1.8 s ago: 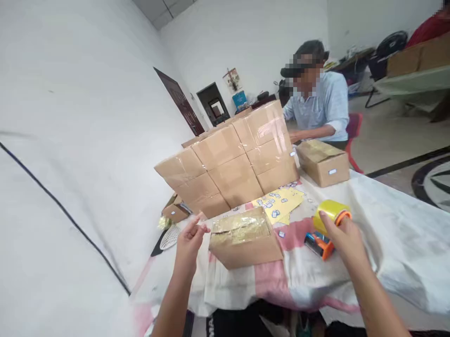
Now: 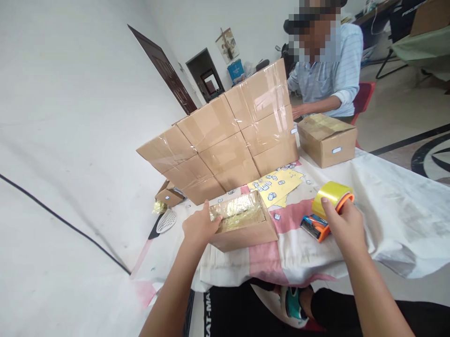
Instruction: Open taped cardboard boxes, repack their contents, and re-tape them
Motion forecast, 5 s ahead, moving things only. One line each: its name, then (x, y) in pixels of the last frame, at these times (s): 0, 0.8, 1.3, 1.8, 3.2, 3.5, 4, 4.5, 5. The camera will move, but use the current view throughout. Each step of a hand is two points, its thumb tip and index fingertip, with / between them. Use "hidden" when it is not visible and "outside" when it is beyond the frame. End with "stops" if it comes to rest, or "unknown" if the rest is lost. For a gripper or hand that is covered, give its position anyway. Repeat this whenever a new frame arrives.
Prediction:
small taped cardboard box: (241, 222) (237, 225) (223, 230) (225, 232) (222, 227) (222, 226) stops
small white and blue label sticker: hidden hidden hidden hidden (259, 213) (254, 217) (255, 222) (255, 221) (257, 227)
left hand: (219, 215)/(207, 202) (216, 241)/(218, 232) (202, 245)/(206, 237) (201, 247)/(206, 238) (205, 243)/(206, 234) stops
right hand: (322, 199)/(327, 206) (320, 198)/(321, 201) (276, 197)/(276, 195) (271, 196)/(269, 198) (259, 212)/(260, 211) (254, 215)/(258, 214) (254, 222)/(255, 223) (256, 226)/(250, 219) (259, 242)/(250, 229)

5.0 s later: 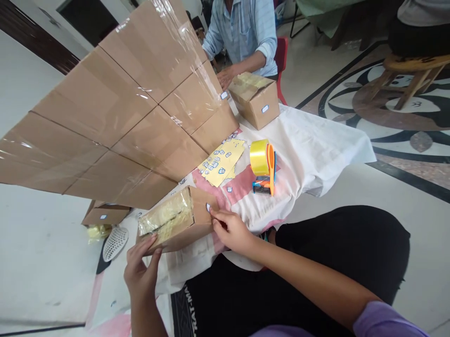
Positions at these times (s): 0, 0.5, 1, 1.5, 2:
small white and blue label sticker: (208, 208) (209, 206) (211, 208) (213, 207) (217, 214)
right hand: (213, 222)/(202, 213) (210, 235)/(203, 210) (209, 235)/(209, 204) (217, 227)/(210, 214) (222, 225)/(213, 209)

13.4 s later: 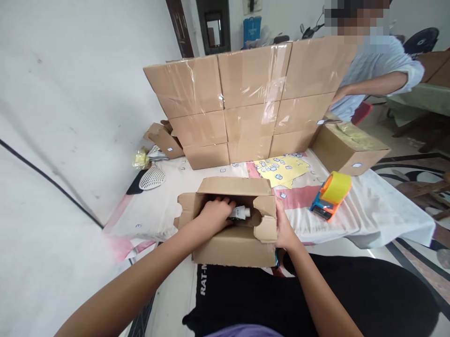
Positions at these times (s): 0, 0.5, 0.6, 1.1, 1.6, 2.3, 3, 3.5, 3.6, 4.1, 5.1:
cardboard box with taped flaps: (231, 223) (230, 212) (232, 209) (237, 207) (243, 208) (244, 208) (244, 208) (242, 197) (241, 195) (237, 197) (237, 197)
orange and blue tape dispenser with yellow tape: (331, 196) (331, 196) (331, 196) (331, 196) (331, 196) (331, 196) (331, 200) (327, 203) (326, 203) (324, 204) (320, 207)
left hand: (230, 222)/(233, 207) (235, 201)/(229, 199) (205, 188)/(206, 187) (212, 215)/(211, 196) (209, 196)/(200, 185) (242, 216)/(248, 203) (251, 219)/(253, 203) (251, 205)/(248, 193) (251, 203)/(248, 190) (323, 220)/(317, 212) (322, 216)/(323, 220)
right hand: (256, 239)/(269, 195) (255, 225)/(269, 187) (256, 222)/(270, 187) (266, 223)/(278, 194) (296, 196)/(291, 176) (298, 212)/(299, 197) (341, 184)/(343, 185) (338, 193)/(325, 198) (339, 193)/(324, 197) (340, 196)/(325, 197) (344, 197)/(329, 199)

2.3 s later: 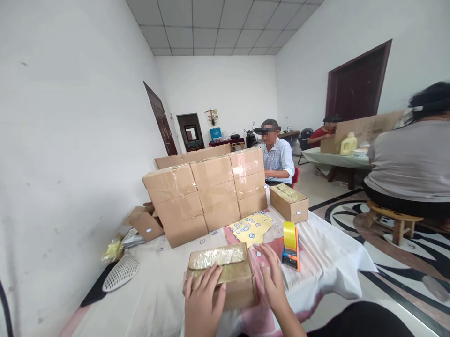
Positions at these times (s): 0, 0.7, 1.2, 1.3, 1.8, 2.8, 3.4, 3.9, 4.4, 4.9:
cardboard box with taped flaps: (221, 276) (221, 276) (218, 264) (217, 262) (213, 265) stops
orange and blue tape dispenser with yellow tape: (290, 245) (290, 245) (287, 249) (287, 250) (286, 250) (286, 255) (284, 253) (283, 252) (282, 255) (279, 257)
left hand: (219, 285)/(223, 268) (226, 284)/(228, 266) (225, 269)/(222, 257) (225, 266)/(221, 254) (287, 267)/(284, 261) (284, 262)/(288, 267) (283, 287)/(288, 295) (279, 290)/(284, 296) (280, 292)/(287, 300) (282, 302)/(290, 312)
right hand: (261, 263)/(258, 248) (286, 229)/(292, 230) (285, 237)/(284, 245) (285, 237)/(283, 244) (288, 239)/(283, 243) (293, 240)/(289, 245) (291, 237)/(286, 248) (287, 238)/(283, 247) (286, 237)/(279, 238) (277, 243)/(276, 241)

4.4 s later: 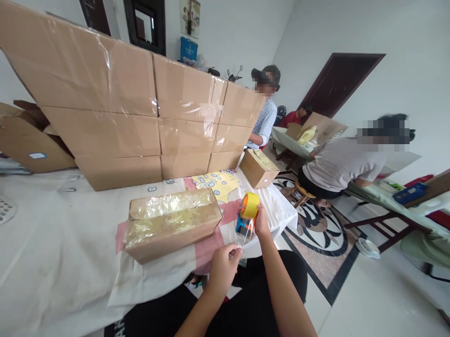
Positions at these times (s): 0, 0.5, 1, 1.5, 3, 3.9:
orange and blue tape dispenser with yellow tape: (247, 215) (247, 218) (257, 232) (275, 218) (276, 194) (276, 194)
right hand: (258, 202)/(248, 201) (251, 207)/(247, 204) (284, 226)/(267, 240) (292, 205)/(276, 206) (229, 204)/(227, 210) (202, 198)/(209, 179)

